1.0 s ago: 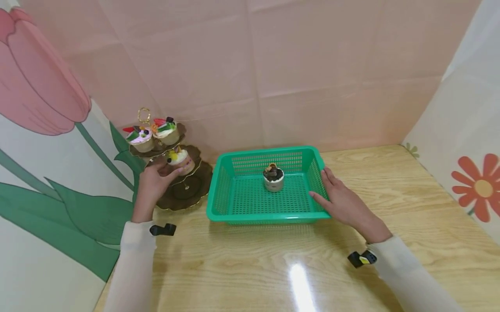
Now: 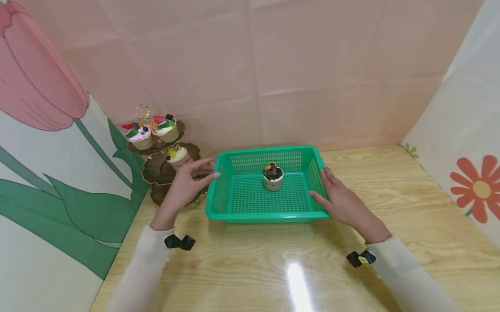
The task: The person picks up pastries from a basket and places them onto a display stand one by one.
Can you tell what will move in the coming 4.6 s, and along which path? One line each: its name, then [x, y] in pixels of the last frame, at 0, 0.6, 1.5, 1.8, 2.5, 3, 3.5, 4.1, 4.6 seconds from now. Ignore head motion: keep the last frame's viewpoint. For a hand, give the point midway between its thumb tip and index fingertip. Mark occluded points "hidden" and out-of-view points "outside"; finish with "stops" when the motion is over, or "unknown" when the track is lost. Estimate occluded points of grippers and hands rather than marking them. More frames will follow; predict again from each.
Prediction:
chocolate-topped cupcake: [273, 177] [273, 177] [273, 177] [273, 177] [273, 177] [272, 177] [272, 177] [270, 171] [267, 157]
left hand: [226, 167] [253, 159] [274, 157] [279, 155] [278, 172] [279, 175] [281, 176] [280, 170] [276, 158]

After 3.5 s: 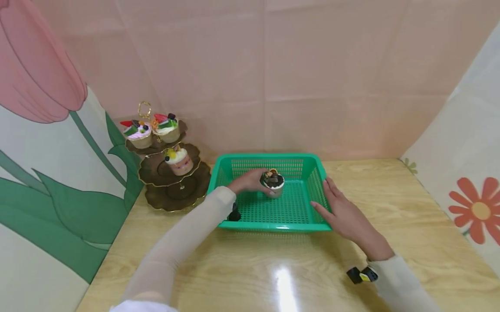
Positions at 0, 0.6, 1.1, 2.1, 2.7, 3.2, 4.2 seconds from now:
chocolate-topped cupcake: [273, 184] [271, 177] [269, 164] [251, 165] [239, 170] [221, 172] [191, 179]
left hand: [281, 183] [281, 177] [279, 165] [259, 165] [247, 169] [226, 171] [197, 179]

